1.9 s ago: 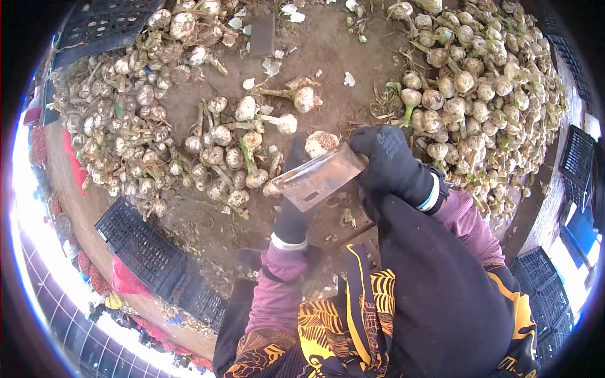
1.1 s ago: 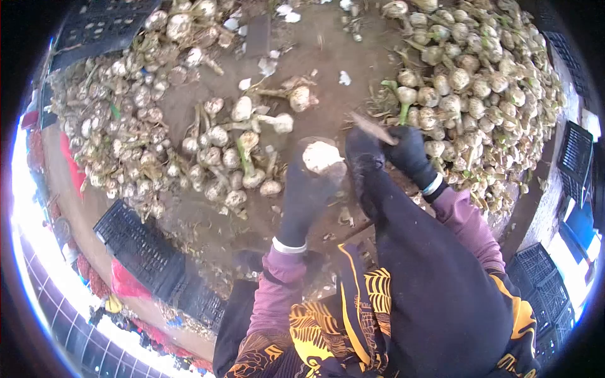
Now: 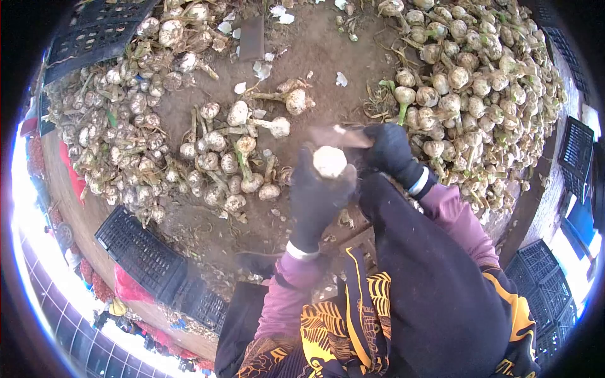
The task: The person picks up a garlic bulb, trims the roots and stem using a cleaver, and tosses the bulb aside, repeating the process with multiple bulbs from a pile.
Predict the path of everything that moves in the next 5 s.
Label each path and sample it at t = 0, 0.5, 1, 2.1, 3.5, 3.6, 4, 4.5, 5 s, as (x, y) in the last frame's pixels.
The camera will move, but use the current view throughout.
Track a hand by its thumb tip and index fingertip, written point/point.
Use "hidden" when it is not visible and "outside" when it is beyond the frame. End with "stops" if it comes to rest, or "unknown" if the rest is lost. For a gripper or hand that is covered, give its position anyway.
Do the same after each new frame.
metal cleaver: (340, 138) (326, 163) (365, 130) (376, 118) (361, 125) (360, 120) (374, 103) (373, 119) (315, 184)
garlic bulb: (329, 162) (322, 145) (288, 145) hidden hidden hidden hidden hidden hidden
garlic bulb: (297, 101) (297, 101) (297, 101) (303, 95) (277, 150) (288, 153) (413, 153) hidden hidden
garlic bulb: (280, 127) (280, 127) (280, 127) (280, 127) (280, 127) (280, 127) (280, 127) (282, 121) (313, 154)
left hand: (342, 170)/(327, 151) (340, 170)/(331, 155) (309, 147)/(294, 133) (311, 114)/(292, 80) (295, 166)/(287, 138) (292, 170)/(291, 138) (388, 161)/(365, 132) (294, 127)/(277, 108) (313, 173)/(316, 154)
right hand: (356, 157)/(363, 143) (348, 166)/(354, 152) (363, 152)/(364, 152) (372, 148)/(374, 151) (355, 148)/(357, 147) (350, 149)/(352, 146) (411, 136)/(405, 123) (365, 141)/(368, 145) (347, 168)/(345, 156)

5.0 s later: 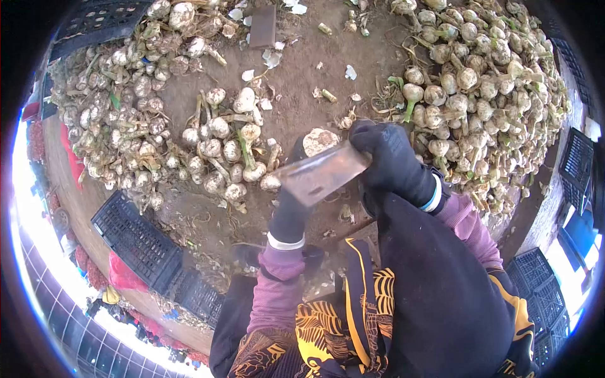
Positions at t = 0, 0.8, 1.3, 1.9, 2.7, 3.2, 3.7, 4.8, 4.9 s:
metal cleaver: (321, 174) (381, 122) (363, 116) (394, 106) (325, 186) (373, 117) (328, 180) (332, 176) (333, 172)
garlic bulb: (320, 143) (318, 141) (306, 146) hidden hidden hidden hidden hidden hidden
garlic bulb: (244, 100) (244, 100) (244, 100) (247, 98) (322, 148) (329, 165) (325, 147) (330, 145) (330, 144)
left hand: (320, 162)/(323, 143) (338, 150)/(322, 132) (322, 150)/(309, 121) (259, 106)/(235, 96) (337, 164)/(305, 131) (349, 173)/(325, 140) (341, 162)/(317, 129) (347, 166)/(320, 138) (347, 168)/(324, 140)
right hand: (355, 159)/(354, 147) (376, 143)/(382, 140) (366, 144)/(367, 139) (381, 129)/(380, 133) (358, 173)/(363, 155) (373, 137)/(385, 133) (356, 171)/(364, 154) stops

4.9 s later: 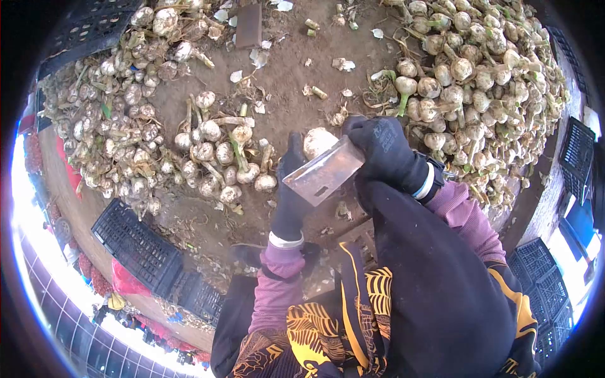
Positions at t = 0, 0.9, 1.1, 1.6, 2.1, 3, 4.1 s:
metal cleaver: (324, 172) (354, 131) (351, 128) (371, 112) (340, 138) (368, 128) (373, 109)
garlic bulb: (320, 144) (305, 156) (301, 162) hidden hidden hidden hidden
garlic bulb: (242, 134) (242, 134) (242, 134) (233, 140) (280, 134) (308, 153) (331, 144)
left hand: (339, 167)/(313, 140) (313, 155)/(309, 140) (321, 157)/(308, 141) (270, 130)/(242, 115) (290, 156)/(272, 127) (327, 166)/(303, 131) (356, 151)/(339, 121)
right hand: (351, 168)/(358, 148) (351, 147)/(353, 138) (358, 149)/(361, 140) (370, 140)/(373, 143) (349, 153)/(347, 137) (368, 145)/(380, 138) (374, 144)/(375, 138)

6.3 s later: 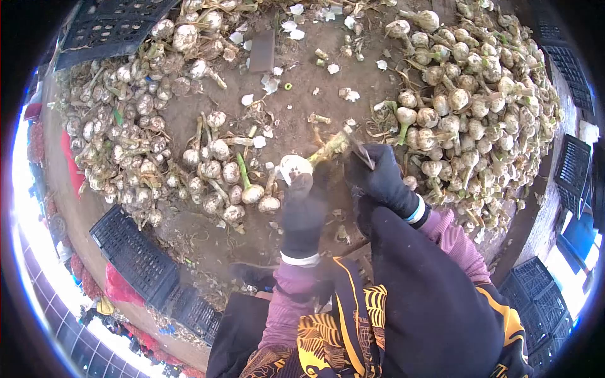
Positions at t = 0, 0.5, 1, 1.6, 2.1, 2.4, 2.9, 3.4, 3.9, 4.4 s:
metal cleaver: (357, 147) (375, 130) (373, 141) (316, 201) (372, 143) (357, 151) (365, 132) (372, 132) (374, 146) (317, 200)
garlic bulb: (296, 169) (522, 137) hidden hidden hidden hidden hidden hidden hidden hidden
garlic bulb: (216, 119) (216, 119) (251, 115) (315, 169) (315, 169) (288, 173) (418, 160) hidden hidden hidden
garlic bulb: (219, 149) (219, 149) (219, 149) (219, 149) (219, 149) (219, 149) (219, 149) (224, 148) (299, 161) (313, 167)
left hand: (302, 180)/(296, 165) (370, 155)/(344, 95) (270, 122)/(246, 108) (333, 187)/(312, 158) (329, 178)/(309, 155) (310, 173)/(300, 159) (407, 184)/(399, 130) (234, 153)/(212, 140) (284, 159)/(300, 153) (330, 185)/(313, 159)
right hand: (350, 166)/(351, 164) (373, 162)/(373, 158) (365, 164)/(368, 166) (340, 191)/(351, 174) (379, 155)/(380, 151) (353, 164)/(352, 161) (370, 186)/(369, 171) (366, 157)/(369, 160) (344, 166)/(344, 158) (348, 191)/(355, 175)

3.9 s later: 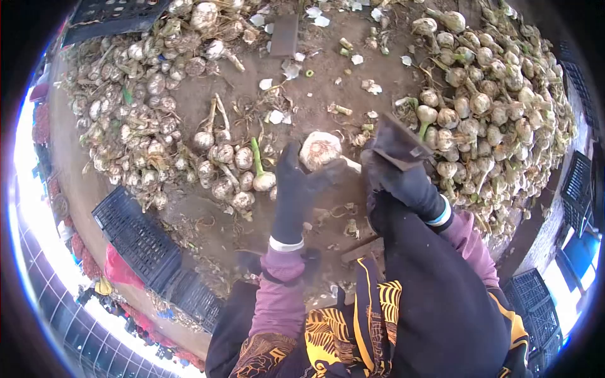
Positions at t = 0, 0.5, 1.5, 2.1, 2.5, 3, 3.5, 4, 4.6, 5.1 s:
metal cleaver: (399, 143) (336, 194) (381, 145) (339, 187) (338, 183) (370, 146) (344, 171) (398, 132) (447, 105) (412, 145)
garlic bulb: (320, 151) (334, 159) (332, 170) (333, 166) (335, 160) (338, 173) (340, 149) (329, 153) (341, 167) (345, 191)
left hand: (306, 148)/(321, 143) (350, 179)/(335, 150) (352, 184)/(336, 156) (348, 191)/(337, 159) (354, 188)/(333, 158) (352, 179)/(325, 153) (362, 174)/(333, 144) (353, 161)/(324, 139) (364, 176)/(359, 162) (353, 182)/(354, 170)
right hand: (367, 161)/(367, 152) (369, 186)/(376, 170) (388, 161)/(391, 153) (359, 179)/(370, 164) (359, 183)/(368, 171) (383, 166)/(388, 166) (373, 172)/(379, 164) (394, 152)/(397, 151) (395, 138)/(390, 128) (391, 155)/(395, 150)

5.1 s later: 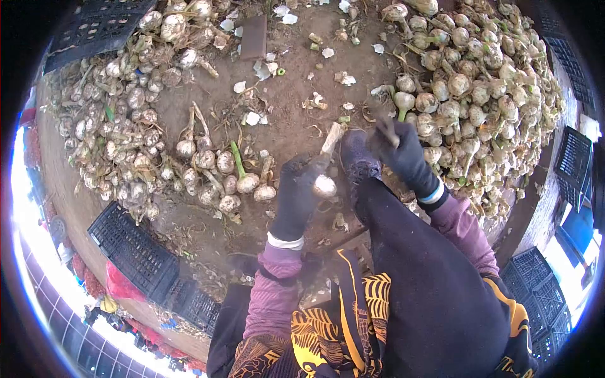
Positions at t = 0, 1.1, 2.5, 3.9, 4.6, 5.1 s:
metal cleaver: (388, 132) (373, 115) (318, 199) (351, 124) (373, 120) (351, 151)
garlic bulb: (265, 193) (259, 189) (312, 165) (304, 175) hidden hidden
garlic bulb with green stem: (248, 182) (248, 182) (248, 182) (248, 182) (252, 178) (299, 157)
left hand: (330, 176)/(331, 163) (271, 197)/(270, 187) (335, 192)/(320, 161) (320, 175)/(311, 152) (259, 186)/(252, 165) (314, 169)/(301, 141)
right hand: (367, 145)/(371, 139) (372, 145)/(367, 148) (350, 188)/(353, 174) (361, 156)/(367, 154) (365, 151)/(365, 152) (344, 167)/(350, 161)

